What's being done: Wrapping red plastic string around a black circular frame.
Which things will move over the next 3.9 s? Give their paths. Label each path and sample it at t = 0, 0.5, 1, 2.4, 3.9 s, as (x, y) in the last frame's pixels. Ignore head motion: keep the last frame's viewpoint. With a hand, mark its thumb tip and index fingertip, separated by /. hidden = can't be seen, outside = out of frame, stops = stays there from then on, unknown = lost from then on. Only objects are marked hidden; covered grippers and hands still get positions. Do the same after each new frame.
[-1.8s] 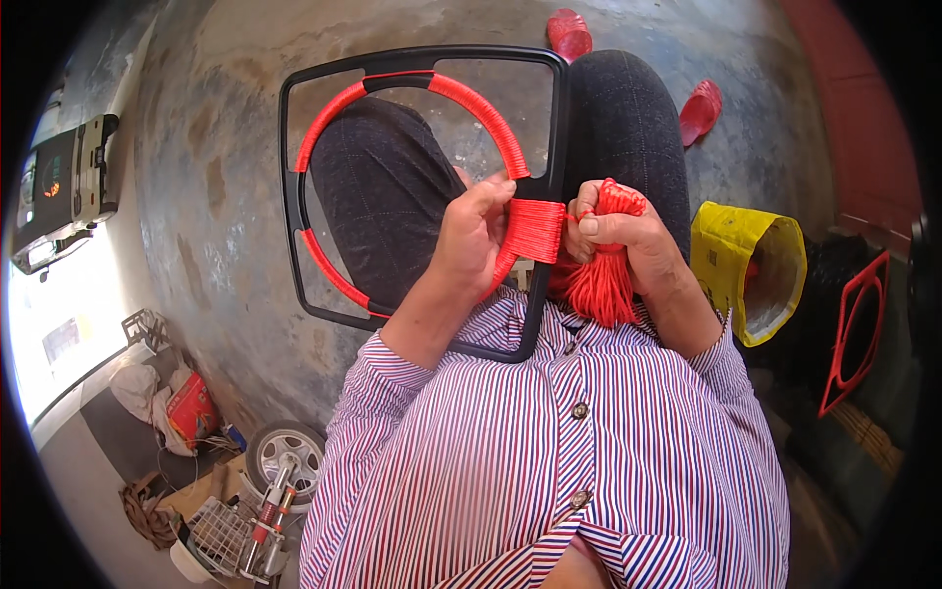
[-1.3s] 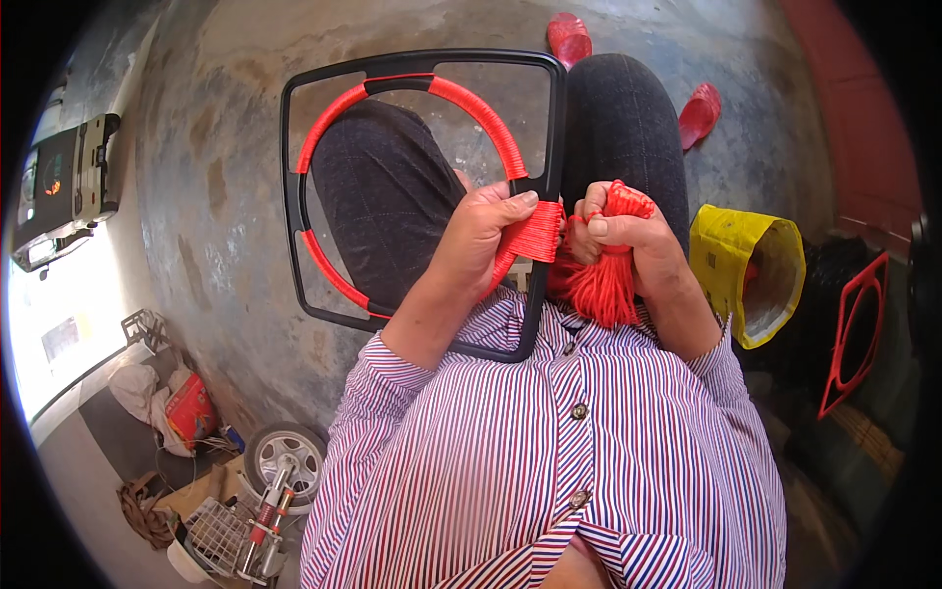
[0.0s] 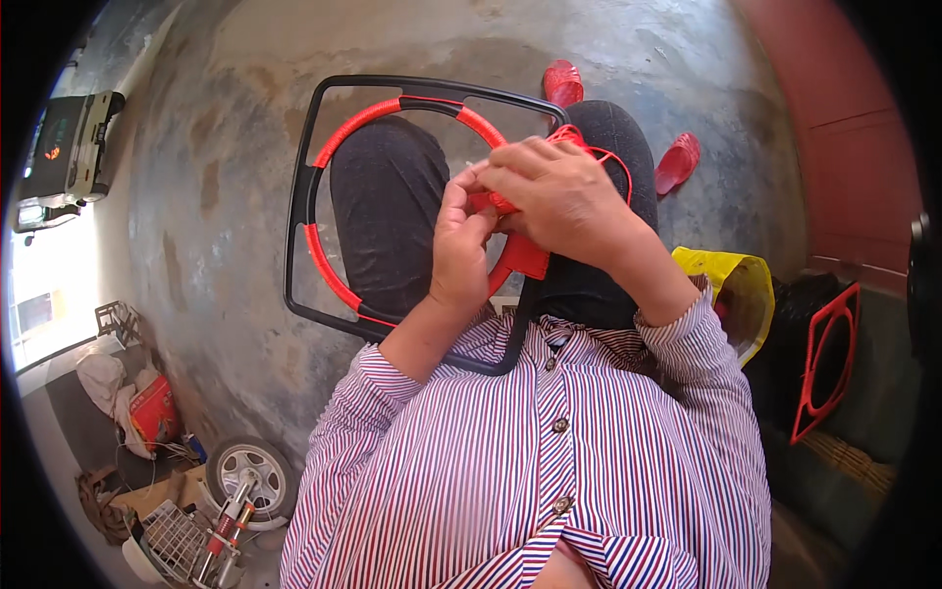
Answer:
bundle of red plastic string: (527, 180) (482, 181) (486, 179) (477, 176) (478, 165)
left hand: (492, 206)/(492, 165) (492, 232)/(502, 189) (490, 212)/(495, 183) (479, 238)/(488, 191) (494, 203)/(514, 184)
right hand: (516, 206)/(501, 174) (660, 527)/(664, 536) outside outside (560, 220)/(561, 199)

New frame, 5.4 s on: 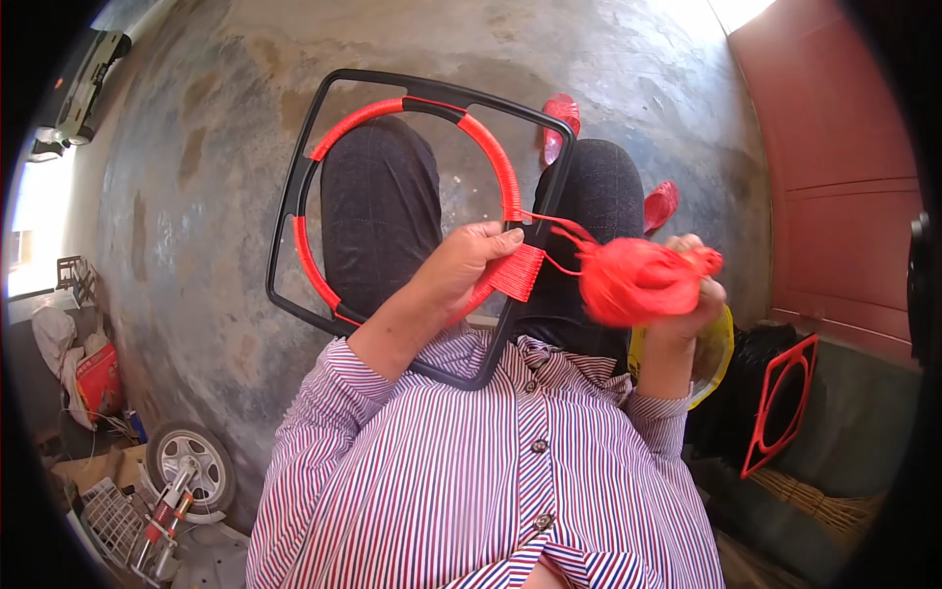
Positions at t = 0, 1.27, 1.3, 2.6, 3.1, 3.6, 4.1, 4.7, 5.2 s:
bundle of red plastic string: (648, 280) (610, 282) (621, 275) (556, 306) (475, 221) (521, 229) (614, 253) (616, 256) (722, 276)
left hand: (518, 231)/(531, 230) (516, 240)/(528, 238) (514, 237)/(527, 235) (477, 193)/(538, 212) (475, 230)/(469, 177) (499, 258)/(495, 188) (490, 212)/(498, 192) (491, 203)/(527, 207) (486, 199)/(530, 213)
right hand: (701, 277)/(689, 247) (595, 269)/(596, 236) (607, 261)/(608, 231) (544, 294)/(551, 238) (597, 232)/(628, 178) (533, 250)/(548, 199) (662, 262)/(678, 217) (675, 243)/(672, 210) (761, 255)/(733, 219)

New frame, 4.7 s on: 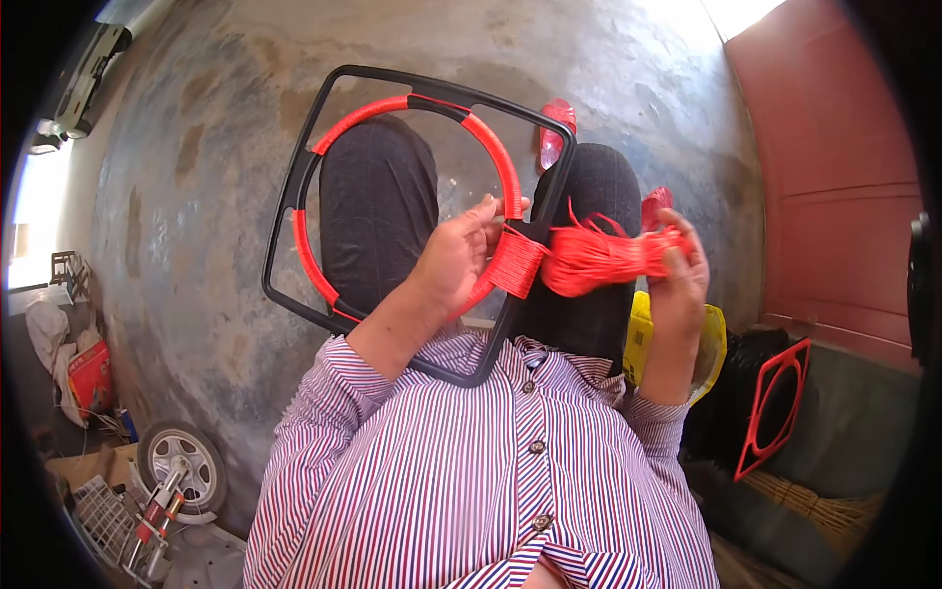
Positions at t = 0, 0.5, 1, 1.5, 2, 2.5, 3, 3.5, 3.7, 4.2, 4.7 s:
bundle of red plastic string: (614, 256) (717, 278) (576, 295) (585, 286) (593, 269) (592, 270) (637, 284) (679, 307) (678, 298) (687, 276) (526, 212)
left hand: (492, 202)/(527, 207) (487, 198)/(530, 213) (486, 213)/(526, 217) (496, 238)/(536, 226) (495, 230)/(526, 229) (500, 233)/(525, 223) (514, 225)/(534, 233) (524, 238)/(540, 245) (522, 245)/(539, 251) (520, 235)/(538, 245) (482, 229)/(494, 192)
right hand: (671, 244)/(669, 212) (756, 258)/(728, 222) (556, 285)/(547, 250) (610, 258)/(595, 245) (608, 227)/(604, 232) (594, 226)/(598, 236) (673, 243)/(649, 235) (713, 301)/(701, 298) (712, 296)/(699, 290) (721, 263)/(712, 257) (519, 236)/(514, 198)

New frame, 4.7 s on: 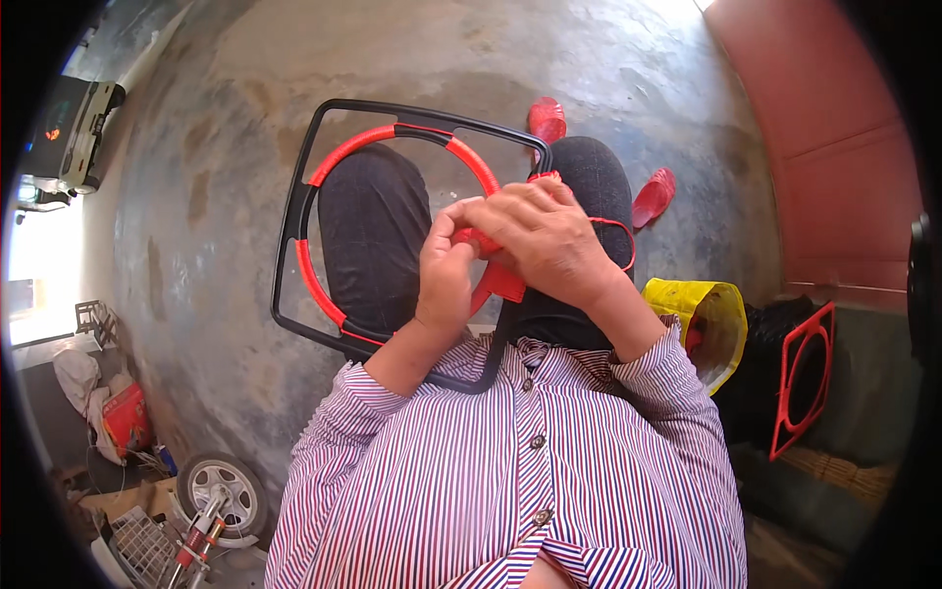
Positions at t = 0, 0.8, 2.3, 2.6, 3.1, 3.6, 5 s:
bundle of red plastic string: (508, 218) (477, 201) (534, 217) (606, 222) (658, 234) (576, 274) (742, 281)
left hand: (469, 240)/(478, 203) (481, 250)/(488, 212) (490, 244)/(512, 228) (491, 240)/(508, 226) (494, 240)/(508, 222) (503, 246)/(510, 232) (509, 231)/(528, 243)
right hand: (504, 241)/(491, 207) (566, 237)/(569, 210) (575, 245)/(583, 223) (668, 231)/(645, 206) (716, 224)/(683, 199) (561, 252)/(567, 236) (772, 297)/(767, 260)

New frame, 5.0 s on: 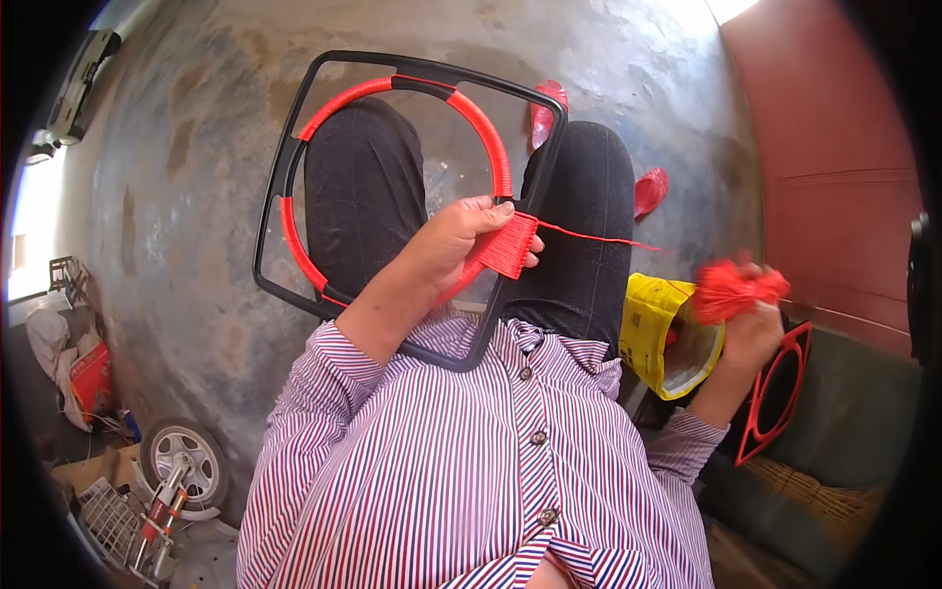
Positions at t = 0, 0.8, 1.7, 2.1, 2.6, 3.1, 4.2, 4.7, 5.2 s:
bundle of red plastic string: (734, 290) (544, 284) (552, 222) (570, 232) (728, 270) (604, 286) (585, 262) (582, 267) (601, 272)
left hand: (510, 204)/(527, 220) (489, 220)/(513, 199) (473, 208)/(471, 171) (482, 190)/(503, 186) (482, 185)/(523, 189) (468, 178)/(519, 195) (481, 213)/(510, 215) (483, 215)/(509, 207) (488, 200)/(516, 208)
right hand: (761, 311)/(761, 274) (560, 245)/(558, 194) (586, 226)/(598, 222) (605, 229)/(617, 230) (763, 255)/(751, 245) (582, 267)/(576, 230) (586, 223)/(593, 229) (579, 236)/(585, 235) (622, 226)/(619, 228)

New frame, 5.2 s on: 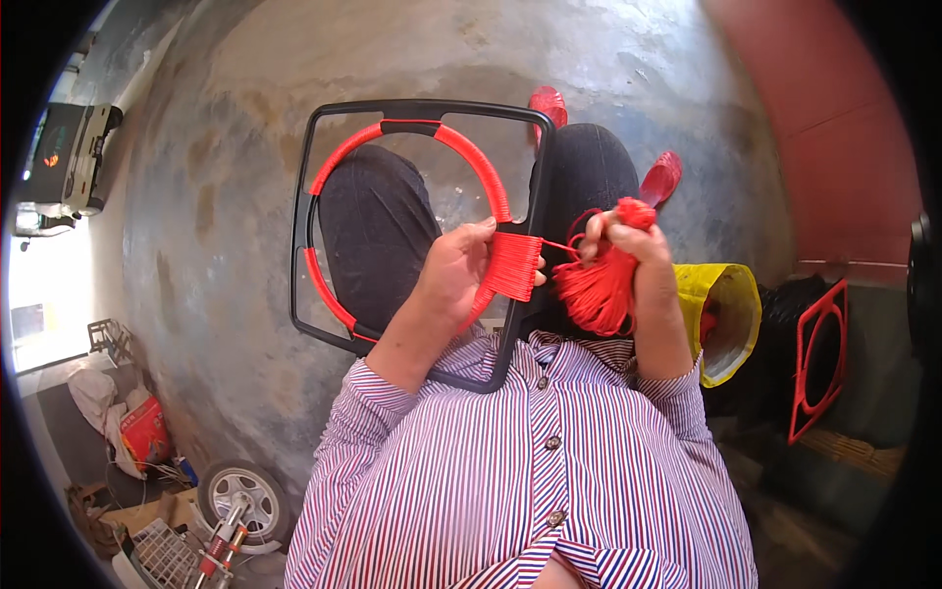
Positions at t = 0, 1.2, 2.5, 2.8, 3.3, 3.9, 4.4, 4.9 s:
bundle of red plastic string: (609, 272) (510, 183) (588, 216) (619, 228) (644, 231) (585, 259) (579, 259) (750, 261)
left hand: (489, 223)/(518, 225) (458, 211)/(481, 191) (504, 242)/(520, 223) (504, 241)/(519, 225) (503, 238)/(515, 222) (506, 240)/(520, 227) (505, 237)/(520, 224) (499, 216)/(523, 222)
right hand: (622, 223)/(619, 226) (504, 228)/(478, 198) (651, 234)/(636, 200) (690, 233)/(662, 200) (706, 216)/(694, 211) (559, 243)/(568, 227) (555, 240)/(563, 220) (777, 221)/(772, 222)

